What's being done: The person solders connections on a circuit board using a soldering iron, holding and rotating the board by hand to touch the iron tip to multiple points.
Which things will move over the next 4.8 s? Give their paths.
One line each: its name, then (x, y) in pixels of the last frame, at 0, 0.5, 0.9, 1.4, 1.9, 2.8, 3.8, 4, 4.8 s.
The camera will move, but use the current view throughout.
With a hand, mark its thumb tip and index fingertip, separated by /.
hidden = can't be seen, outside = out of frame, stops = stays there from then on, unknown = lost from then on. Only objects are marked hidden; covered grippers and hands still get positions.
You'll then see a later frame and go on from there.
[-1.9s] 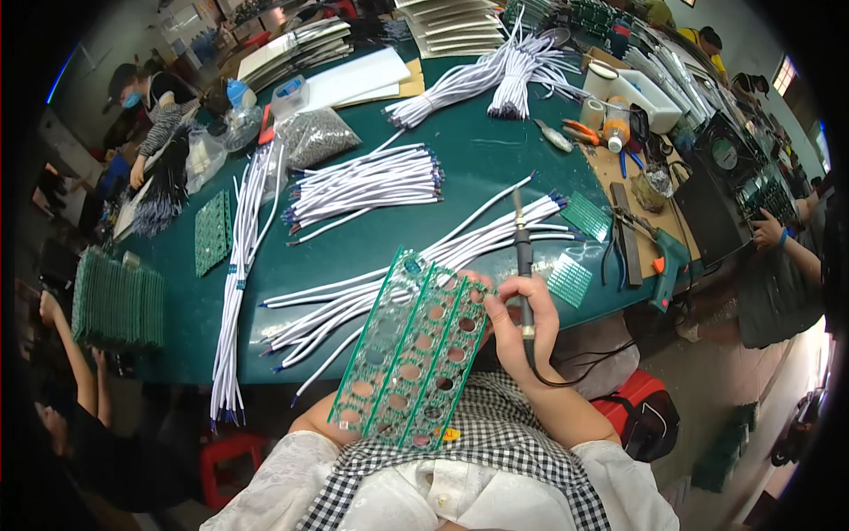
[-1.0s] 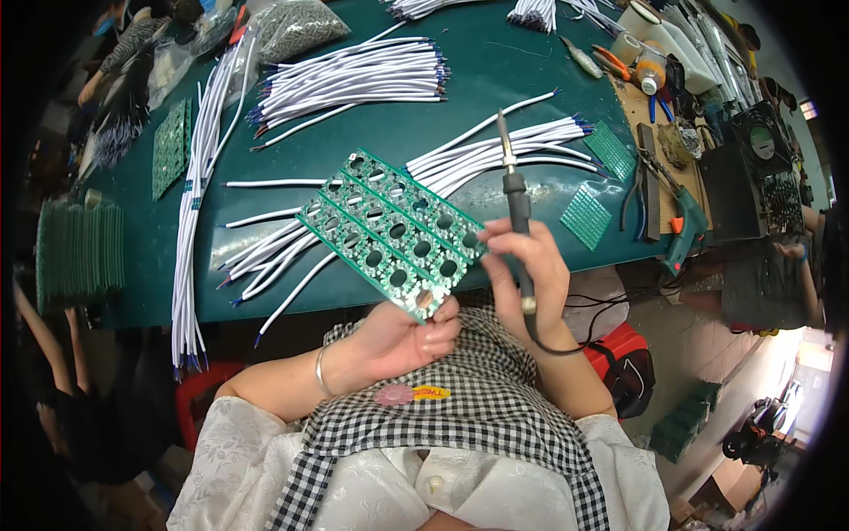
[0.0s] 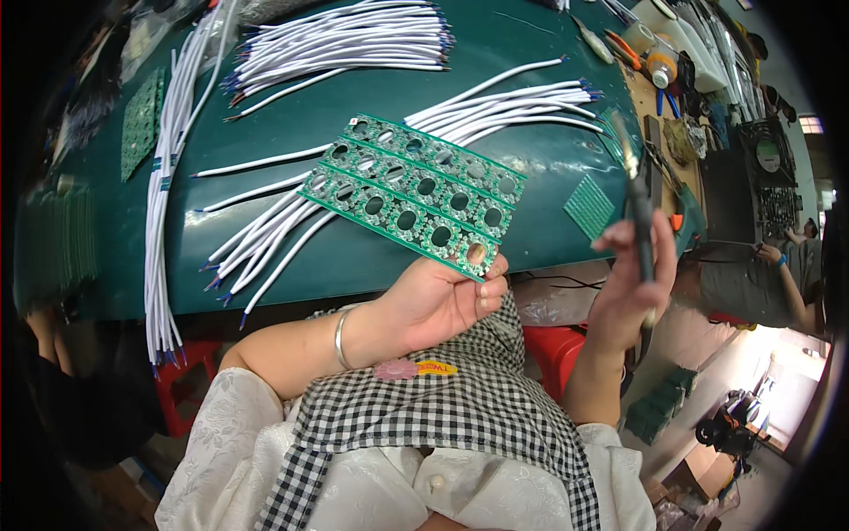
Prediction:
green circuit board panel with round holes: (414, 190) (438, 178) (435, 178) (433, 179) (429, 177) (415, 181) (526, 201) (446, 264) (379, 259)
soldering iron: (641, 219) (593, 305) (591, 305) (617, 272) (592, 285) (551, 184) (669, 199) (561, 187) (421, 268)
left hand: (487, 246)/(486, 259) (515, 227)/(517, 235) (512, 229)/(522, 239) (511, 228)/(518, 241) (506, 230)/(516, 238) (485, 255)/(482, 225) (531, 213)/(522, 203) (396, 185)/(403, 187) (318, 223)/(327, 222)
right hand: (665, 305)/(646, 209) (602, 324)/(618, 306) (593, 322)/(613, 308) (605, 310)/(620, 294) (590, 325)/(610, 280) (500, 235)/(535, 194) (530, 282)/(652, 283) (465, 331)/(529, 260) (442, 290)/(448, 254)

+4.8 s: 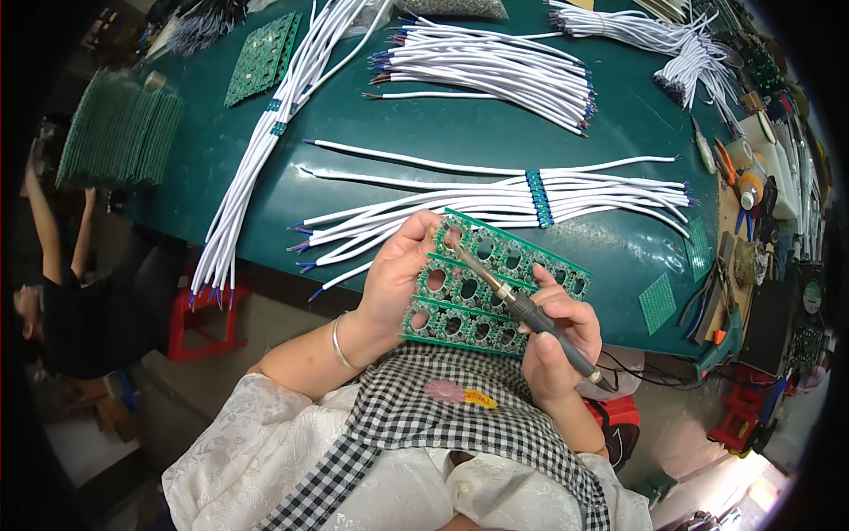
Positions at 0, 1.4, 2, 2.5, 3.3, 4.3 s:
green circuit board panel with round holes: (491, 289) (479, 331) (482, 340) stops
soldering iron: (525, 311) (489, 356) (484, 364) stops
left hand: (442, 234)/(451, 237) (404, 299)/(408, 298) (405, 314)/(416, 311) (404, 315)/(415, 313) (412, 312)/(418, 314) (403, 319)/(394, 268)
right hand: (536, 336)/(552, 307) (491, 378)/(499, 352) (486, 388)/(494, 361) (485, 393)/(493, 358) (481, 395)/(496, 363) (486, 397)/(499, 363)

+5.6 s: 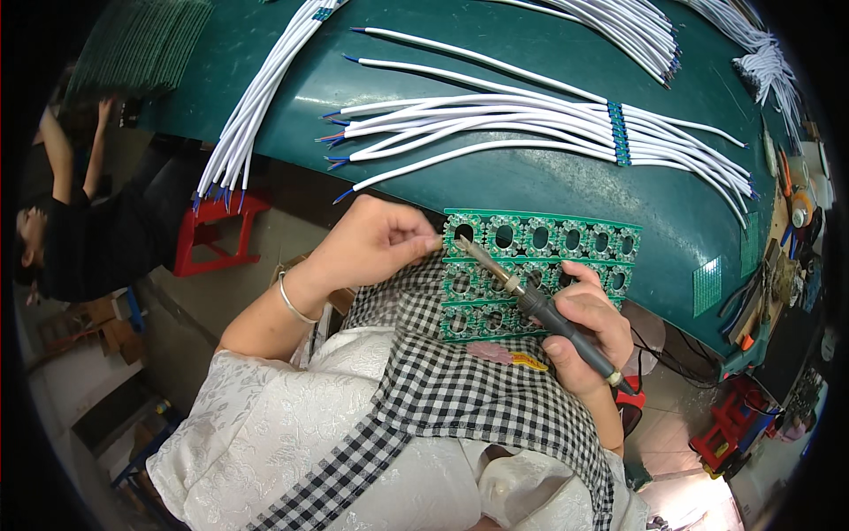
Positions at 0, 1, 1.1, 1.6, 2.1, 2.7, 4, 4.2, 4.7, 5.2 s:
green circuit board panel with round holes: (536, 277) (535, 281) (534, 279) (535, 282) (533, 282) (532, 281) (530, 279) (531, 274) (550, 263) (631, 275)
soldering iron: (537, 305) (533, 309) (533, 307) (532, 309) (530, 308) (528, 306) (547, 307) (621, 295) (632, 303) (699, 317)
left hand: (435, 247)/(433, 248) (415, 248)/(445, 235) (425, 248)/(452, 235) (439, 245)/(454, 232) (445, 251)/(466, 238) (446, 257)/(466, 233) (447, 253)/(469, 229) (421, 236)/(434, 228) (429, 221)/(442, 205) (452, 196)/(462, 187)
right hand: (535, 348)/(553, 307) (534, 347)/(550, 307) (534, 347)/(550, 308) (531, 348)/(550, 308) (524, 350)/(544, 306) (522, 354)/(543, 304) (559, 375)/(571, 302) (601, 370)/(624, 307) (595, 318)/(603, 311) (659, 325)/(682, 320)

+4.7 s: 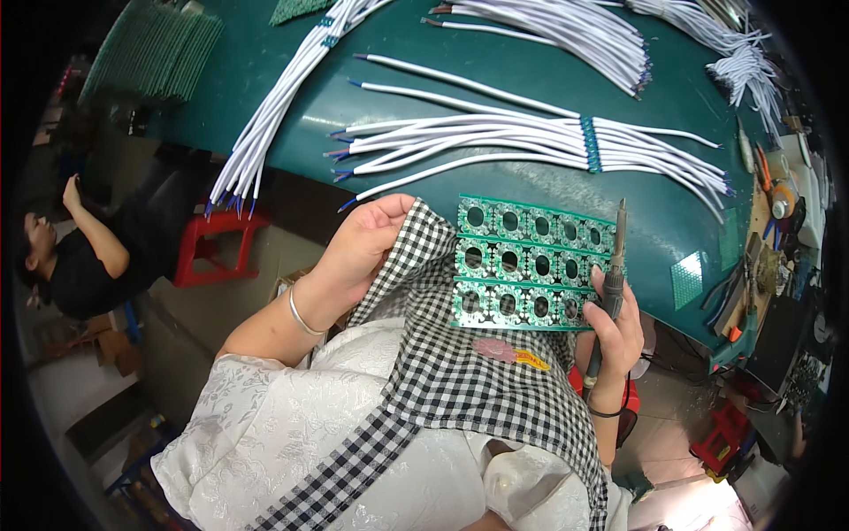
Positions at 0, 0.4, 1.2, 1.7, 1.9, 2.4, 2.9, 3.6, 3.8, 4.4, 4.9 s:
green circuit board panel with round holes: (533, 263) (605, 269) (677, 228) (602, 246) (600, 238) (605, 262) (608, 267) (608, 269) (607, 269) (599, 266) (597, 265)
soldering iron: (612, 295) (676, 303) (677, 347) (688, 335) (692, 347) (693, 341) (692, 332) (694, 327) (694, 326) (736, 360) (706, 341)
left hand: (423, 227)/(434, 213) (444, 204)/(452, 197) (592, 247)/(613, 194) (596, 257)/(625, 211) (583, 316)/(638, 251) (577, 331)/(640, 272) (580, 329)/(646, 276) (579, 330)/(647, 277) (578, 329)/(645, 277) (568, 323)/(636, 275) (566, 321)/(634, 273)
right hand: (578, 312)/(584, 303) (638, 313)/(659, 306) (647, 310)/(709, 303) (688, 383)/(694, 330) (697, 370)/(700, 344) (696, 353)/(707, 340) (690, 338)/(703, 325) (692, 337)/(706, 322) (692, 337)/(706, 322) (734, 390)/(748, 369) (709, 360)/(721, 343)

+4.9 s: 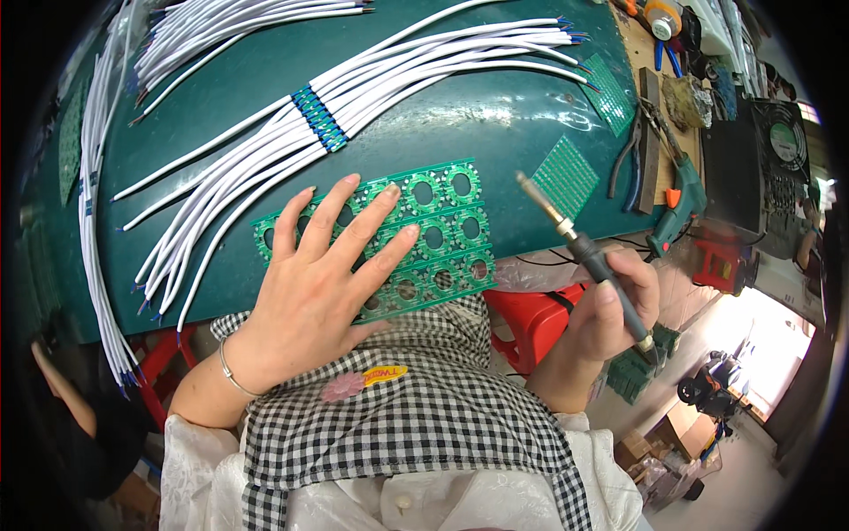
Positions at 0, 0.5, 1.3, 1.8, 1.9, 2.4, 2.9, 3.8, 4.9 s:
green circuit board panel with round holes: (379, 242) (421, 245) (366, 234) (343, 239) (341, 241) (351, 234) (351, 234) (401, 251) (394, 283)
soldering iron: (590, 260) (629, 260) (532, 266) (450, 266) (440, 262) (439, 284) (466, 285) (572, 226) (568, 215)
left hand: (374, 327)/(414, 236) (413, 322)/(453, 255) (230, 247)/(217, 253) (256, 245)/(243, 236) (271, 255)/(261, 239) (377, 318)/(383, 269) (396, 330)/(412, 282) (444, 220)/(463, 164) (441, 283)/(477, 207)
right hand: (603, 289)/(619, 250) (569, 260)/(620, 239) (487, 279)/(508, 271) (415, 291)/(422, 290) (408, 294)/(412, 296) (401, 320)/(408, 334) (431, 320)/(444, 334) (523, 226)/(552, 221) (516, 217)/(552, 205)

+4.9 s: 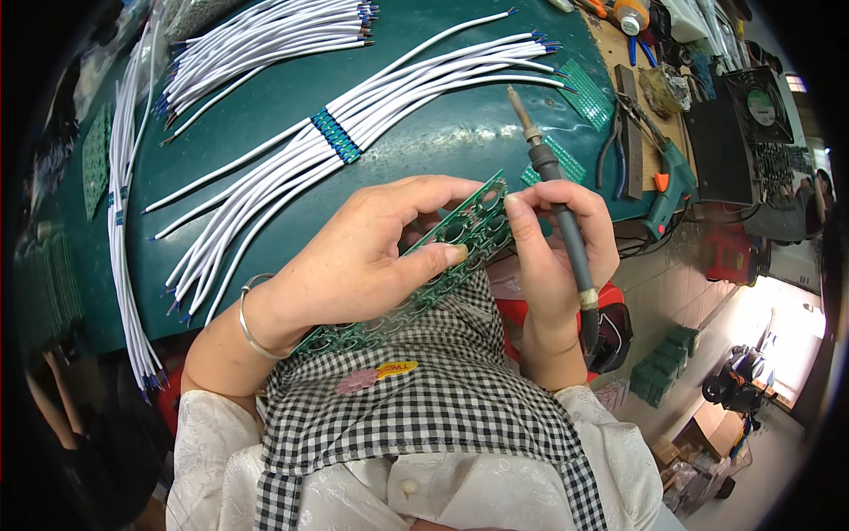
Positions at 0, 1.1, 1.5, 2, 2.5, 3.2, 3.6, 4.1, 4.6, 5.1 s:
green circuit board panel with round holes: (414, 265) (422, 269) (424, 270) (436, 271) (471, 256) (425, 275) (416, 270) (366, 253) (359, 241) (350, 235)
soldering iron: (556, 192) (563, 196) (565, 194) (571, 200) (573, 206) (569, 205) (579, 199) (567, 207) (487, 216) (487, 202)
white wire bundle joined by a blue-green strip: (336, 135) (336, 135) (336, 135) (336, 135) (336, 135) (336, 135) (336, 135) (336, 135) (336, 135) (308, 91)
left hand: (454, 259)/(479, 194) (469, 258)/(488, 207) (467, 259)/(490, 213) (471, 266)/(497, 218) (477, 274)/(512, 223) (467, 252)/(497, 210) (463, 245)/(488, 207) (419, 297)/(447, 253) (342, 262)/(334, 193) (224, 133)/(222, 93)
right hand: (513, 201)/(541, 185) (521, 203)/(550, 182) (522, 206)/(552, 181) (522, 208)/(558, 184) (528, 214)/(553, 194) (520, 212)/(551, 198) (526, 214)/(563, 193) (525, 219)/(548, 197) (444, 288)/(468, 228) (438, 259)/(464, 205)

